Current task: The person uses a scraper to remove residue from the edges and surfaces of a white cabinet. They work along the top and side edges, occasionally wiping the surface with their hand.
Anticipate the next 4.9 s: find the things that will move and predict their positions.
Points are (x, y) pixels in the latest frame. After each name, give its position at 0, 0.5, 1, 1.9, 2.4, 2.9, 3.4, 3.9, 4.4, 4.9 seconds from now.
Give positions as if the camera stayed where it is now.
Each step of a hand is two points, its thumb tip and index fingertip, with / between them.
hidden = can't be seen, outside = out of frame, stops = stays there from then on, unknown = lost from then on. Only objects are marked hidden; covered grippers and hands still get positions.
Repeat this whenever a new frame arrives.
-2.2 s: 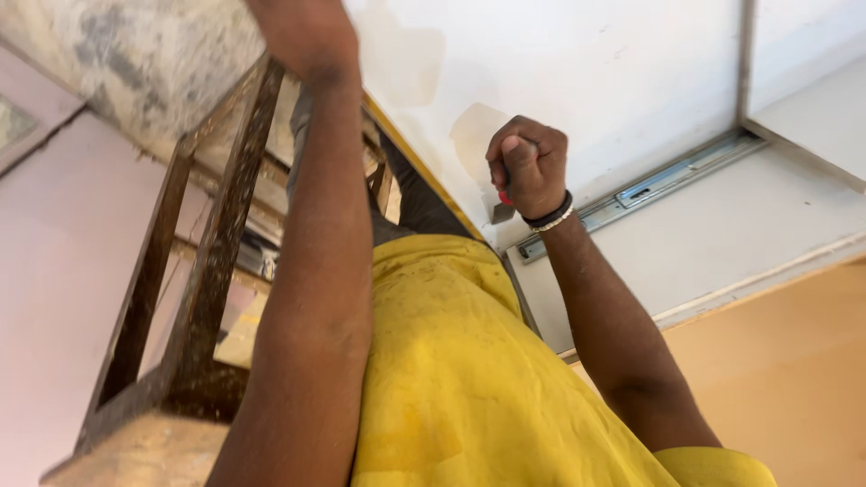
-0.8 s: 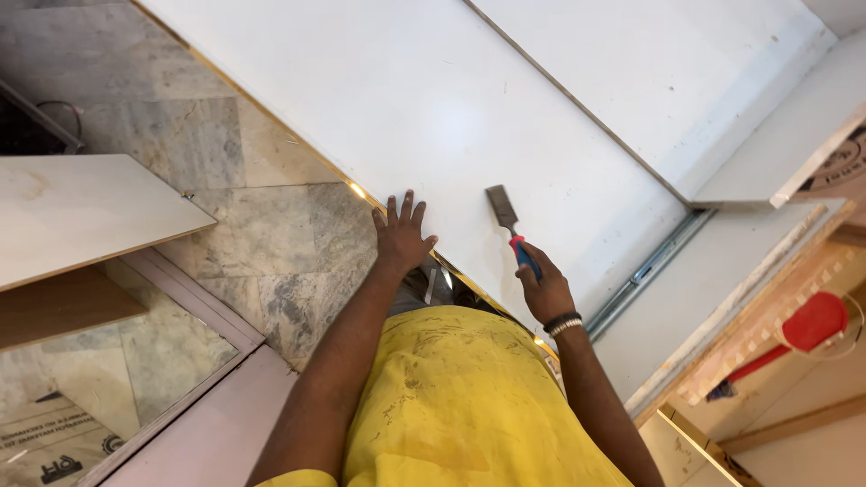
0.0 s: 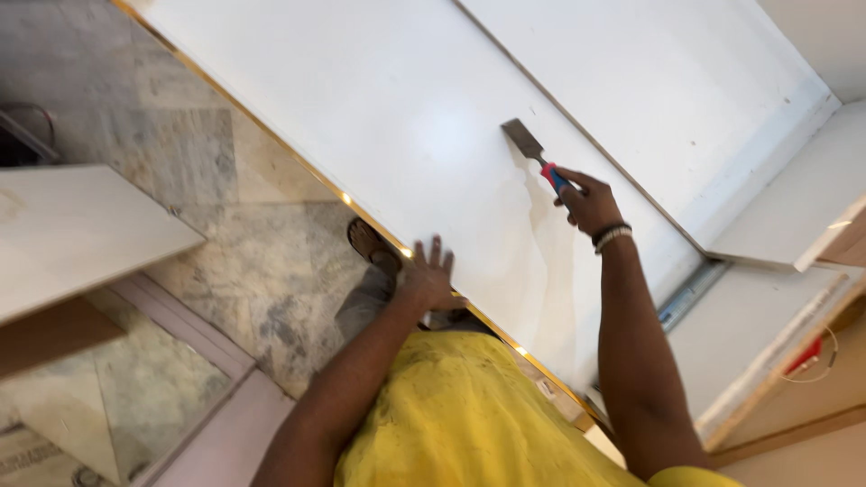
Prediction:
chisel scraper with blue and red handle: (545, 166) (450, 83) (383, 60) outside outside outside outside outside outside outside
left hand: (462, 298)/(447, 249) (284, 79)/(273, 100) (249, 13)/(245, 38) outside outside outside outside outside outside outside
right hand: (564, 191)/(556, 172) (461, 106)/(461, 89) (396, 77)/(400, 66) outside outside outside outside outside outside outside

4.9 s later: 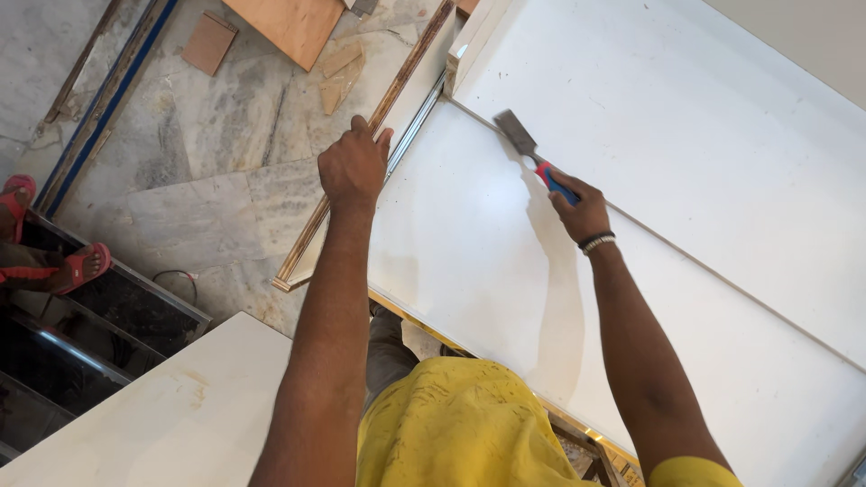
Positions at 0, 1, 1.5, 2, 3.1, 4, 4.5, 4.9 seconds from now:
chisel scraper with blue and red handle: (540, 165) (514, 200) (502, 289) (441, 362) (419, 358) (358, 290) (375, 305) (399, 294)
left hand: (390, 135)/(362, 143) (391, 126)/(369, 143) (352, 223)/(350, 209) (369, 306)/(375, 313) (386, 302)/(395, 330) (355, 333)/(382, 335) (376, 338)/(395, 341) (387, 324)/(408, 327)
right hand: (552, 195)/(553, 175) (521, 231)/(513, 214) (510, 334)/(507, 301) (454, 411)/(457, 364) (429, 413)/(433, 362) (369, 321)/(364, 286) (339, 317)/(356, 323) (372, 292)/(388, 297)

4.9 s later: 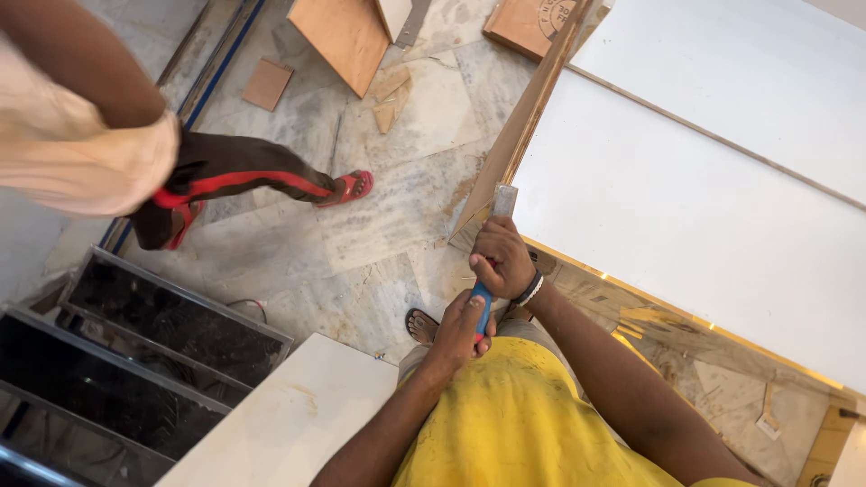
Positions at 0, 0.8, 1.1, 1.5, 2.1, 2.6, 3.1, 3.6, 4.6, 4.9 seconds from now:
chisel scraper with blue and red handle: (491, 264) (513, 254) (516, 249) (528, 228) (522, 223) (566, 186) (620, 123) (645, 76) (581, 314) (598, 406)
left hand: (479, 294)/(495, 299) (498, 277)/(510, 287) (504, 270)/(517, 281) (509, 248)/(514, 264) (506, 238)/(508, 252) (543, 205)/(546, 221) (594, 143)/(591, 166) (621, 97)/(616, 119) (507, 241)/(514, 229) (567, 264)/(559, 249)
right hand: (472, 259)/(483, 265) (497, 234)/(507, 245) (501, 218)/(511, 234) (516, 196)/(523, 216) (517, 185)/(509, 215) (562, 145)/(551, 185) (627, 73)/(606, 122) (661, 22)/(634, 74) (568, 308)/(565, 302) (588, 402)/(579, 394)

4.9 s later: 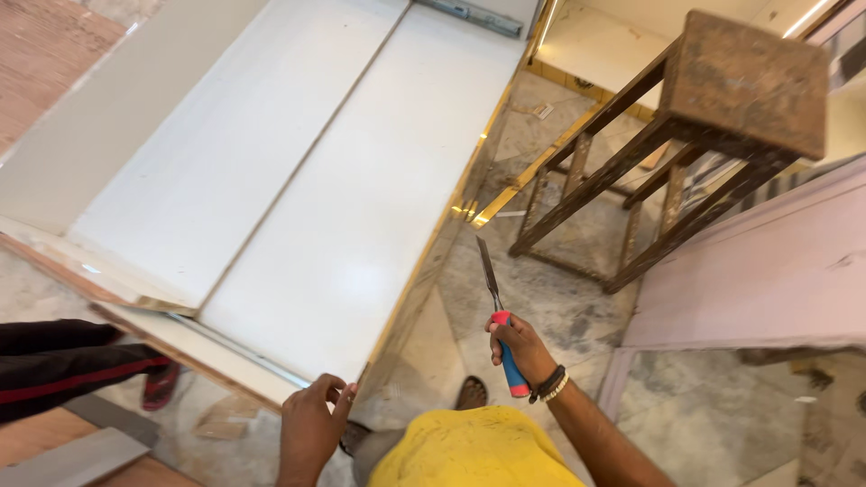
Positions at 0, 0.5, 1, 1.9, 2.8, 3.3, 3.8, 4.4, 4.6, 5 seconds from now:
chisel scraper with blue and red handle: (499, 315) (648, 244) (686, 80) outside outside outside outside stops
left hand: (358, 388)/(345, 393) (579, 264)/(560, 258) (589, 104)/(573, 104) outside outside outside outside stops
right hand: (496, 329)/(491, 333) (643, 247)/(630, 258) (680, 92)/(673, 101) outside outside outside outside stops

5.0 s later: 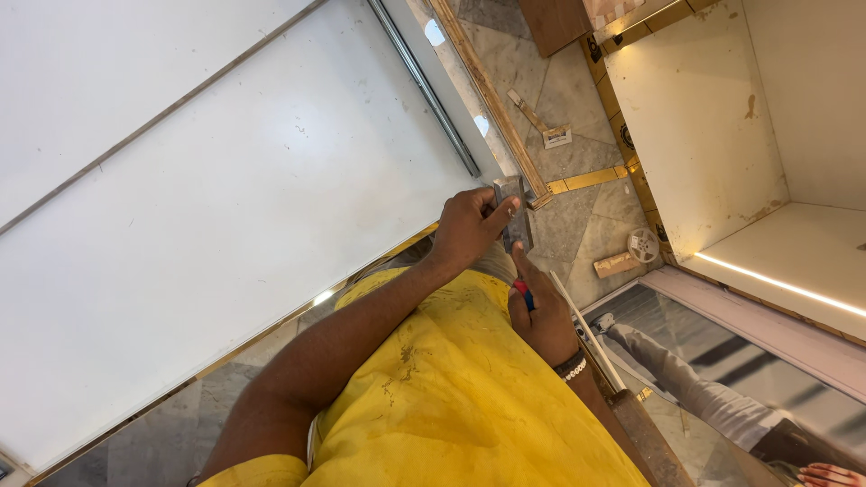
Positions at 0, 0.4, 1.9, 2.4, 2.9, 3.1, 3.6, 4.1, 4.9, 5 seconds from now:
chisel scraper with blue and red handle: (520, 258) (509, 250) (580, 242) (582, 172) (634, 42) (635, 7) (600, 17) (555, 22) outside outside
left hand: (516, 197)/(489, 222) (505, 192)/(483, 219) (492, 170)/(455, 149) (438, 74)/(411, 71) (381, 32)/(374, 63) (411, 68)/(405, 95) (505, 186)/(477, 185) (504, 107)/(420, 96) (550, 77)/(485, 86) (521, 109)/(465, 92)
right hand: (515, 290)/(518, 243) (510, 285)/(511, 236) (566, 265)/(587, 211) (577, 202)/(579, 143) (632, 72)/(610, 17) (639, 38)/outside (607, 41)/outside (572, 51)/(520, 0) outside outside

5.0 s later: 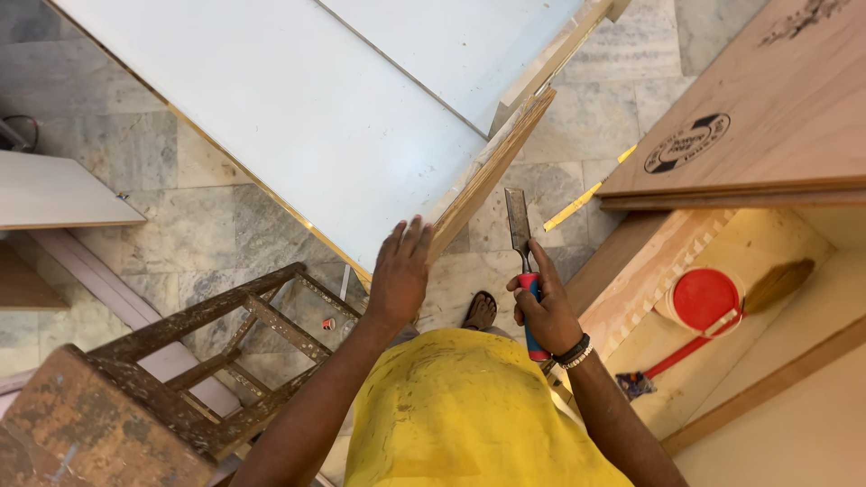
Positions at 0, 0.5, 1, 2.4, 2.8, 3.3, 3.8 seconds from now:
chisel scraper with blue and red handle: (528, 272) (461, 239) (442, 258) (410, 305) (415, 300) (412, 280) (395, 274)
left hand: (423, 271)/(426, 226) (423, 277)/(422, 241) (398, 309)/(404, 287) (398, 335)/(402, 343) (406, 327)/(406, 339) (403, 312)/(412, 313) (384, 325)/(400, 303)
right hand: (520, 292)/(533, 242) (446, 271)/(477, 225) (462, 239)/(446, 234) (437, 271)/(410, 280) (442, 263)/(415, 272) (421, 261)/(442, 244) (374, 263)/(389, 269)

